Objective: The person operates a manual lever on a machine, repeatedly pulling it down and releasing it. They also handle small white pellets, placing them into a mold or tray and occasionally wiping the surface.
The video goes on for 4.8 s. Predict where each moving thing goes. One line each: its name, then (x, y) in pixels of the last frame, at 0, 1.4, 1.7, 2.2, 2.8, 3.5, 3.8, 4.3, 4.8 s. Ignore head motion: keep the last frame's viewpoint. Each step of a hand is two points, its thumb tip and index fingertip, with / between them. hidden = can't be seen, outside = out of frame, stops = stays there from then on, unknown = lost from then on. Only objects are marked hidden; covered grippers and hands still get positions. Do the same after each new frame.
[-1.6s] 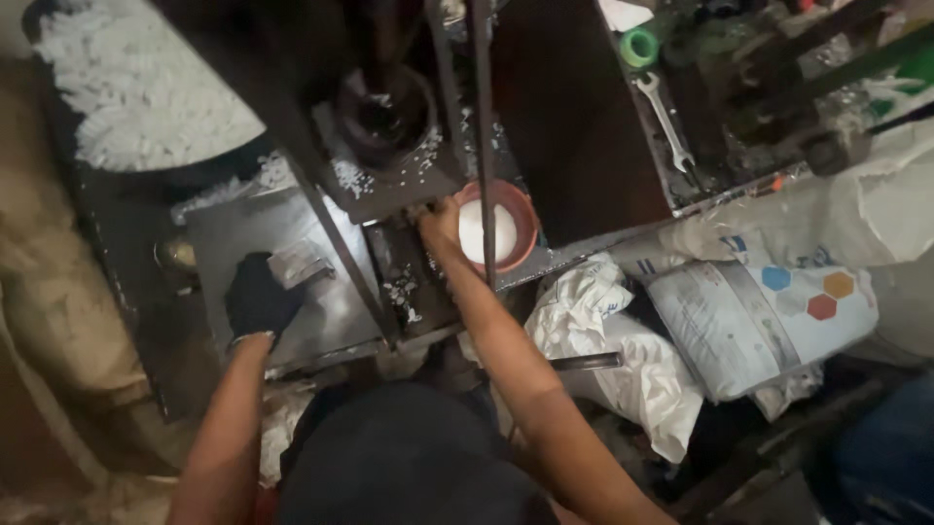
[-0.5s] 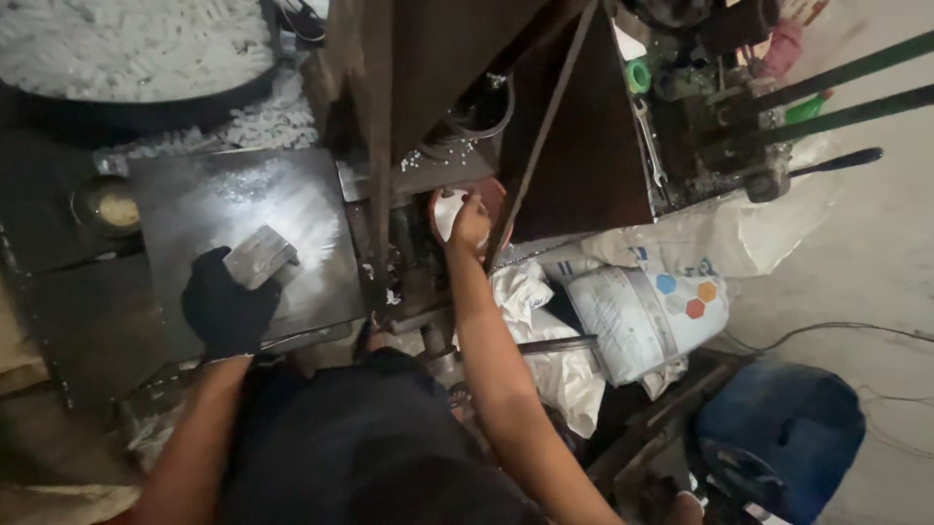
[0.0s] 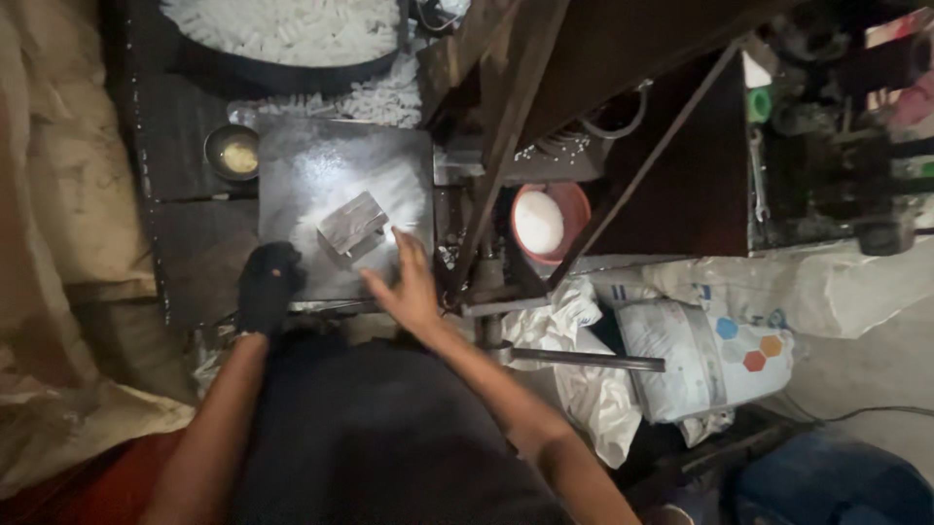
steel mold block with pins: (350, 223) (350, 223) (350, 223) (334, 237) (391, 231) (385, 226) (375, 227) (333, 221) (331, 226)
left hand: (284, 256)/(290, 252) (443, 181)/(442, 173) (379, 188)/(378, 166) (354, 269)/(324, 207) (398, 251)/(387, 219) (391, 260)/(398, 205) (385, 252)/(398, 205) (326, 197)/(327, 164) (322, 199)/(311, 194)
right hand: (363, 274)/(396, 229) (501, 250)/(505, 245) (504, 252)/(508, 246) (493, 247)/(502, 254) (508, 248)/(511, 266) (496, 240)/(500, 253) (500, 241)/(504, 248) (409, 279)/(406, 275) (351, 240)/(350, 243)

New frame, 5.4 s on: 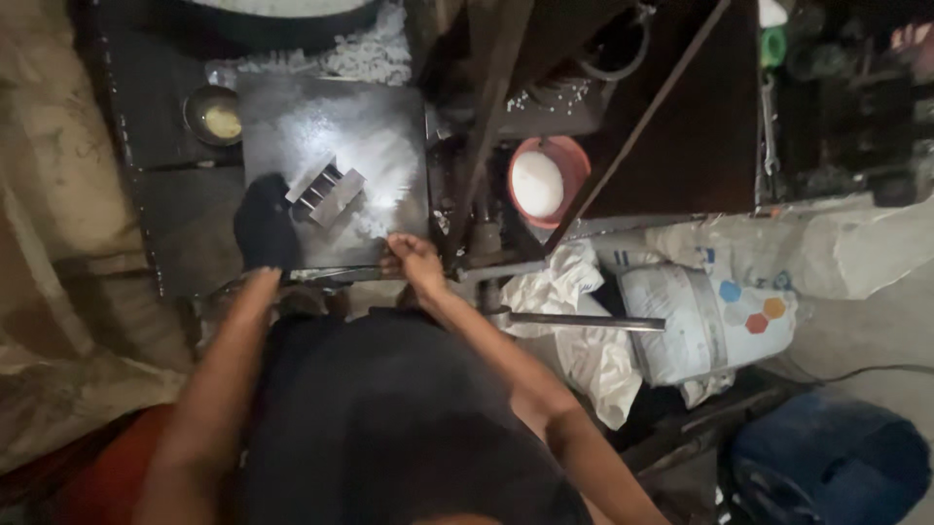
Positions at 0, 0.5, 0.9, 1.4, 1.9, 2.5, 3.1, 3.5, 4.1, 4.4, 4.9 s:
steel mold block with pins: (330, 195) (327, 194) (328, 200) (331, 196) (331, 196) (331, 196) (336, 192) (376, 168) (428, 111) (438, 115) (419, 130)
flat steel mold cover plate: hidden hidden hidden hidden hidden (385, 219) (356, 205) (388, 180) (432, 121) hidden hidden
left hand: (274, 190)/(280, 181) (349, 229)/(285, 174) (344, 218)/(316, 200) (345, 234)/(337, 238) (423, 148)/(423, 129) (366, 254)/(352, 231) (345, 225)/(315, 172) (380, 203)/(357, 155) (428, 131)/(408, 103) (445, 124)/(435, 100) (367, 164)/(374, 161)
right hand: (392, 239)/(385, 242) (337, 146)/(310, 95) (346, 178)/(331, 171) (400, 250)/(393, 236) (494, 225)/(499, 223) (395, 247)/(415, 203) (363, 200)/(371, 190) (493, 232)/(496, 225) (502, 208)/(505, 211) (494, 208)/(496, 217) (518, 272)/(521, 273)

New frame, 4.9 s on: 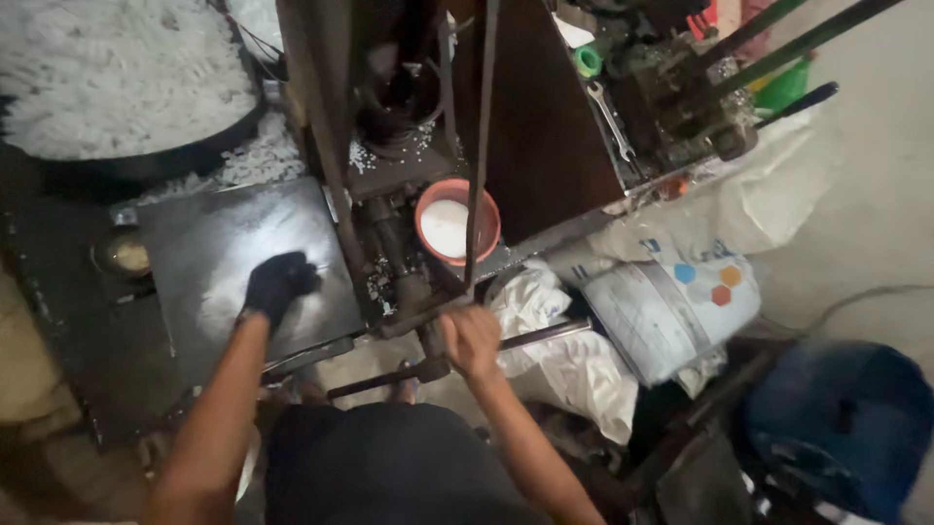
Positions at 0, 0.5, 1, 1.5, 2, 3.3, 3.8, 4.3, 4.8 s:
steel T-bar clamp handle: (433, 367) (448, 370) (441, 372) (450, 377) (455, 367) (456, 375) stops
dark-handled control lever: (798, 105) (798, 105) (798, 105) (798, 105) (798, 105) (801, 75) (800, 90) (804, 97) (793, 99)
left hand: (298, 260)/(305, 255) (320, 406)/(316, 383) (332, 423)/(325, 409) (360, 430)/(357, 415) (388, 329)/(368, 310) (401, 280)/(402, 287) (405, 280)/(408, 278) (401, 279)/(404, 280) (398, 274)/(403, 279)
right hand: (445, 317)/(448, 316) (449, 357)/(447, 333) (610, 302)/(589, 291) (563, 266)/(570, 283) (564, 269)/(565, 279) (811, 29)/(806, 52) (820, 32)/(814, 31) (822, 31)/(810, 61) (775, 67)/(801, 76)

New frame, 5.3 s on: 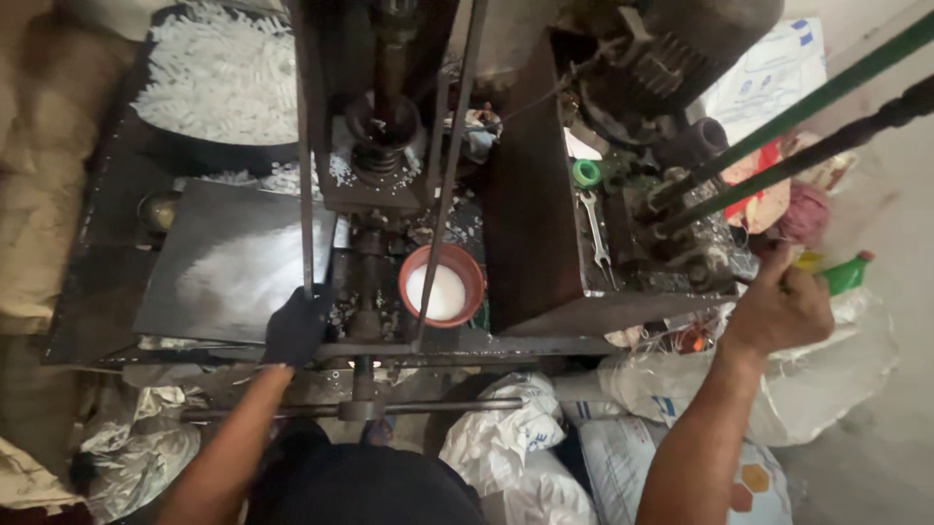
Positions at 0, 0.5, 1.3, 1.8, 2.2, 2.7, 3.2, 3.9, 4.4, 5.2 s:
flat steel mold cover plate: hidden hidden hidden hidden hidden hidden hidden (239, 256) (247, 265) (274, 246)
steel T-bar clamp handle: (360, 410) (366, 407) (392, 405) (382, 412) (374, 410) (368, 391) stops
dark-handled control lever: (773, 286) (775, 249) (775, 249) (775, 249) (775, 249) (775, 249) (775, 249) hidden hidden hidden
left hand: (328, 297)/(315, 296) (253, 413)/(244, 409) (279, 398)/(270, 397) (262, 388)/(270, 394) (226, 308)/(235, 310) (340, 237)/(330, 225) (326, 236)/(322, 212) (202, 262)/(207, 258) (198, 300)/(209, 292) (268, 272)/(283, 234)
right hand: (782, 258)/(778, 269) (679, 322)/(709, 309) (555, 360)/(533, 374) (170, 409)/(164, 403) (209, 388)/(213, 391) (402, 233)/(400, 234) (382, 237)/(376, 240) (257, 264)/(272, 232) (221, 279)/(279, 238) (296, 289)/(299, 283)

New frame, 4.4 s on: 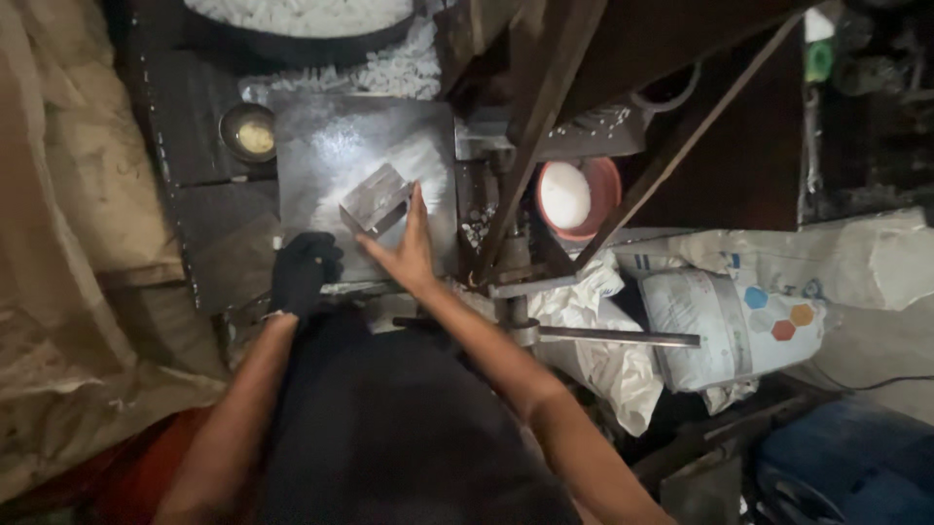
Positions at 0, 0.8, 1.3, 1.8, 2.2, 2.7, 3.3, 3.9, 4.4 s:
steel mold block with pins: (374, 197) (374, 197) (374, 197) (359, 201) (374, 212) (428, 224) (424, 211) (413, 204) (369, 206)
flat steel mold cover plate: (390, 219) (433, 203) hidden hidden hidden hidden hidden hidden hidden
left hand: (324, 252)/(331, 240) (425, 232)/(445, 189) (467, 153)/(468, 147) (361, 238)/(346, 159) (365, 181)/(375, 179) (427, 260)/(427, 170) (424, 242)/(429, 180) (418, 233)/(424, 176) (364, 235)/(360, 152)
right hand: (362, 237)/(420, 182) (481, 263)/(482, 254) (528, 241)/(532, 235) (521, 235)/(525, 227) (520, 235)/(524, 228) (521, 239)/(525, 232) (523, 241)/(526, 235) (521, 240)/(524, 233) (491, 263)/(491, 255)

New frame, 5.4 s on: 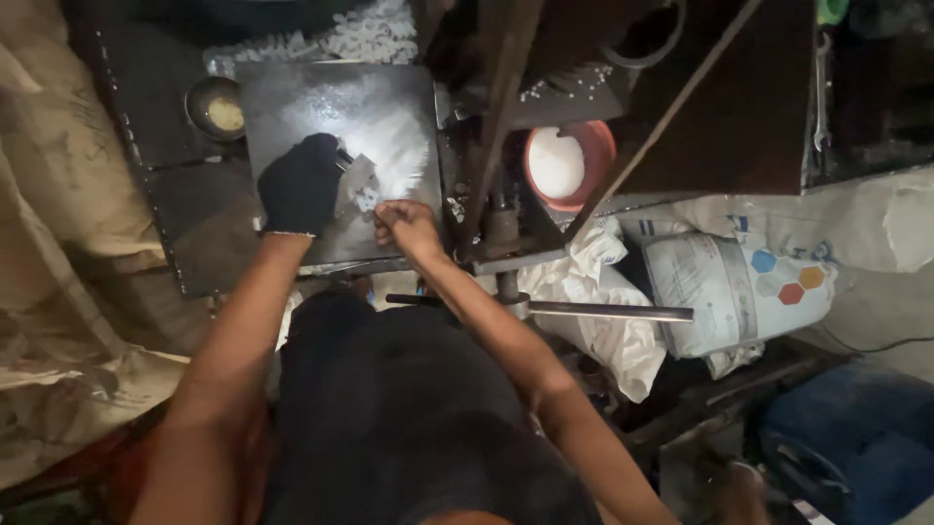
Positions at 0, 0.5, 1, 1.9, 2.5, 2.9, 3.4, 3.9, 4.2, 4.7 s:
steel mold block with pins: (352, 181) (337, 186) (339, 174) (348, 186) (348, 186) (348, 186) (358, 178) (385, 146) (434, 98) (429, 87)
flat steel mold cover plate: hidden hidden hidden hidden hidden (393, 210) (378, 189) (398, 161) (441, 112) hidden
small white molded plastic piece: (368, 200) (384, 179) hidden hidden hidden hidden hidden hidden hidden hidden
left hand: (336, 156)/(334, 145) (288, 193)/(275, 166) (366, 222)/(305, 160) (440, 186)/(436, 160) (421, 190)/(412, 159) (330, 227)/(315, 211) (363, 217)/(339, 165) (390, 187)/(364, 134) (436, 134)/(417, 73) (452, 113)/(428, 87)
right hand: (380, 209)/(376, 213) (399, 177)/(390, 177) (358, 164)/(333, 112) (533, 208)/(534, 209) (509, 225)/(510, 221) (379, 212)/(415, 166) (371, 188)/(396, 162) (514, 217)/(515, 210) (517, 197)/(521, 195) (514, 200)/(516, 199)

